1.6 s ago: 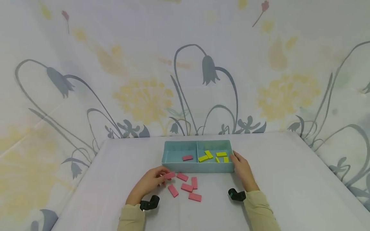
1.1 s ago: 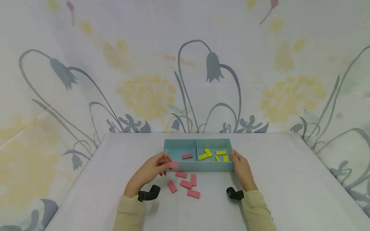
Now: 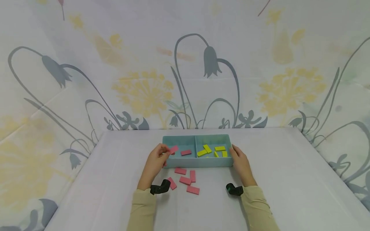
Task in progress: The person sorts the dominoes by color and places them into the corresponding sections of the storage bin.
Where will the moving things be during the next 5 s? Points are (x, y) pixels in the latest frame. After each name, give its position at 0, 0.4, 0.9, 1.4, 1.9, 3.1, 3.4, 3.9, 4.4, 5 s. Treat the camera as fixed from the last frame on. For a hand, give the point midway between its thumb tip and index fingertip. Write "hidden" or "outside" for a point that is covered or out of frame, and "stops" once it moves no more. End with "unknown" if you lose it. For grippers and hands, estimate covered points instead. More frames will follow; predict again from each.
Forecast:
pink domino: (180, 171) (180, 171) (180, 171) (180, 171) (180, 171) (180, 171) (180, 171) (182, 172) (186, 174) (185, 178)
left hand: (173, 151) (179, 149) (178, 148) (177, 148) (179, 150) (182, 162) (180, 166) (182, 168) (184, 172) (186, 179)

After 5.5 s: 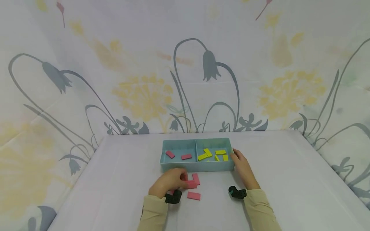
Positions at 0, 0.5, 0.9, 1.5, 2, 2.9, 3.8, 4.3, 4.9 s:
pink domino: (188, 182) (190, 182) (186, 178) (186, 177) (185, 182) (183, 173) (184, 169) (183, 166) (182, 159)
pink domino: (191, 186) (193, 185) (190, 184) (186, 184) (183, 191) stops
left hand: (189, 183) (191, 183) (190, 180) (188, 176) (188, 180) (186, 172) (185, 167) (185, 164) (185, 159)

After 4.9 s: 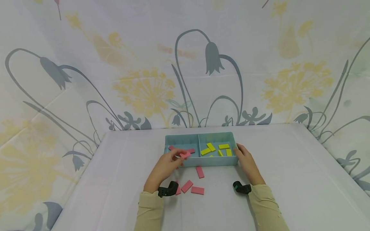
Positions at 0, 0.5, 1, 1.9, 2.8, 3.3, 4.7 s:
pink domino: (186, 155) (181, 149) (179, 146) (184, 148) stops
left hand: (188, 155) (183, 152) (182, 151) (182, 149) (187, 154) (193, 161) (202, 172)

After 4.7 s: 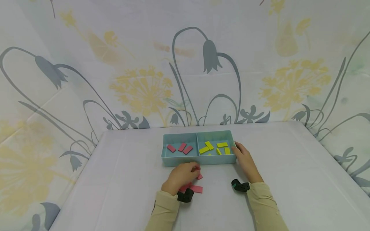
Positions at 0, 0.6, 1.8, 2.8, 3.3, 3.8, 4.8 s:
pink domino: (199, 175) (198, 176) (194, 179) (194, 173) (193, 168) (190, 161) (186, 153)
left hand: (201, 170) (200, 171) (197, 174) (198, 169) (195, 164) (196, 162) (186, 151)

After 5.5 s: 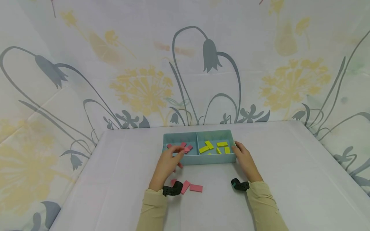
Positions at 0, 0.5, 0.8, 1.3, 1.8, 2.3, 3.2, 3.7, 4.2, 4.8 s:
pink domino: (186, 150) (189, 150) (195, 152) stops
left hand: (186, 150) (192, 152) (191, 151) (191, 150) (190, 150) (197, 162) (198, 179) stops

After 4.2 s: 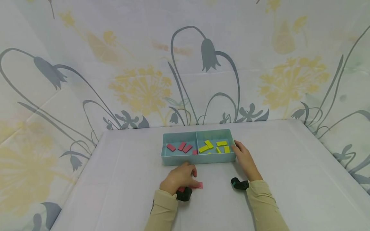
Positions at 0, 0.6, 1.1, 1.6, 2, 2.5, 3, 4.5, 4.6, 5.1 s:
pink domino: (197, 185) (197, 180) (196, 178) (196, 173) (195, 166) (196, 163) (192, 158) (180, 150) stops
left hand: (199, 181) (198, 180) (197, 178) (199, 174) (199, 166) (198, 163) (194, 158) (183, 152) stops

